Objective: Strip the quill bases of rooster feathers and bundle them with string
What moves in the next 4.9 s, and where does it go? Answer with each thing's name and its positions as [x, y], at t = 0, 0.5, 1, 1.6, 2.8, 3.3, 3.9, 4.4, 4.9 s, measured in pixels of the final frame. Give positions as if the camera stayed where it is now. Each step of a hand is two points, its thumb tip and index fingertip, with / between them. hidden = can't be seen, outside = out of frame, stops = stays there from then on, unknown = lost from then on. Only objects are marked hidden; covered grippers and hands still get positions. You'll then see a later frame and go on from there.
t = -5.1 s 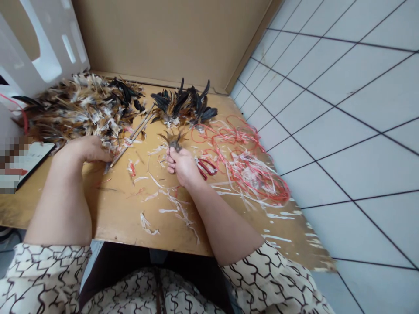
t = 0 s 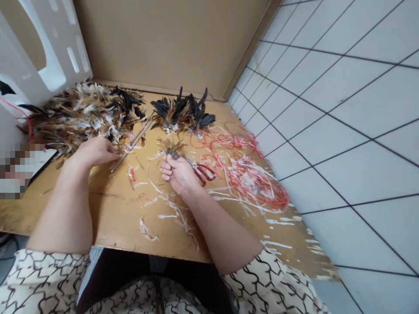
thin curved brown feather: hidden [114, 144] [127, 144] [135, 156] [154, 147] hidden hidden hidden hidden
left hand: [118, 156]/[111, 159] [112, 139]/[111, 142] [125, 131]/[123, 132] [128, 152]/[124, 154] [165, 160]/[159, 156] [100, 142]/[91, 147] [92, 144]/[83, 143] [166, 156]/[158, 156] [169, 162]/[164, 163]

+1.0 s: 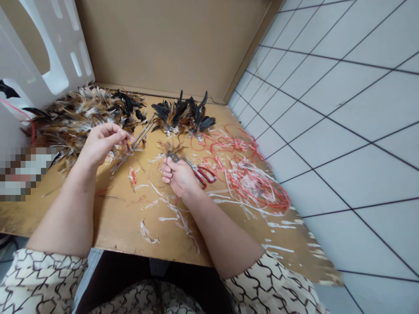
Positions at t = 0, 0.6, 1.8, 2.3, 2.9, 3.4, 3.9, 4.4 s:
thin curved brown feather: [128, 147] [136, 159] [155, 150] hidden hidden hidden hidden hidden
left hand: [126, 134]/[124, 136] [128, 155]/[125, 157] [166, 163]/[159, 159] [101, 145]/[93, 150] [93, 146]/[85, 146] [167, 159]/[158, 159] [170, 164]/[164, 166] [168, 164]/[171, 167]

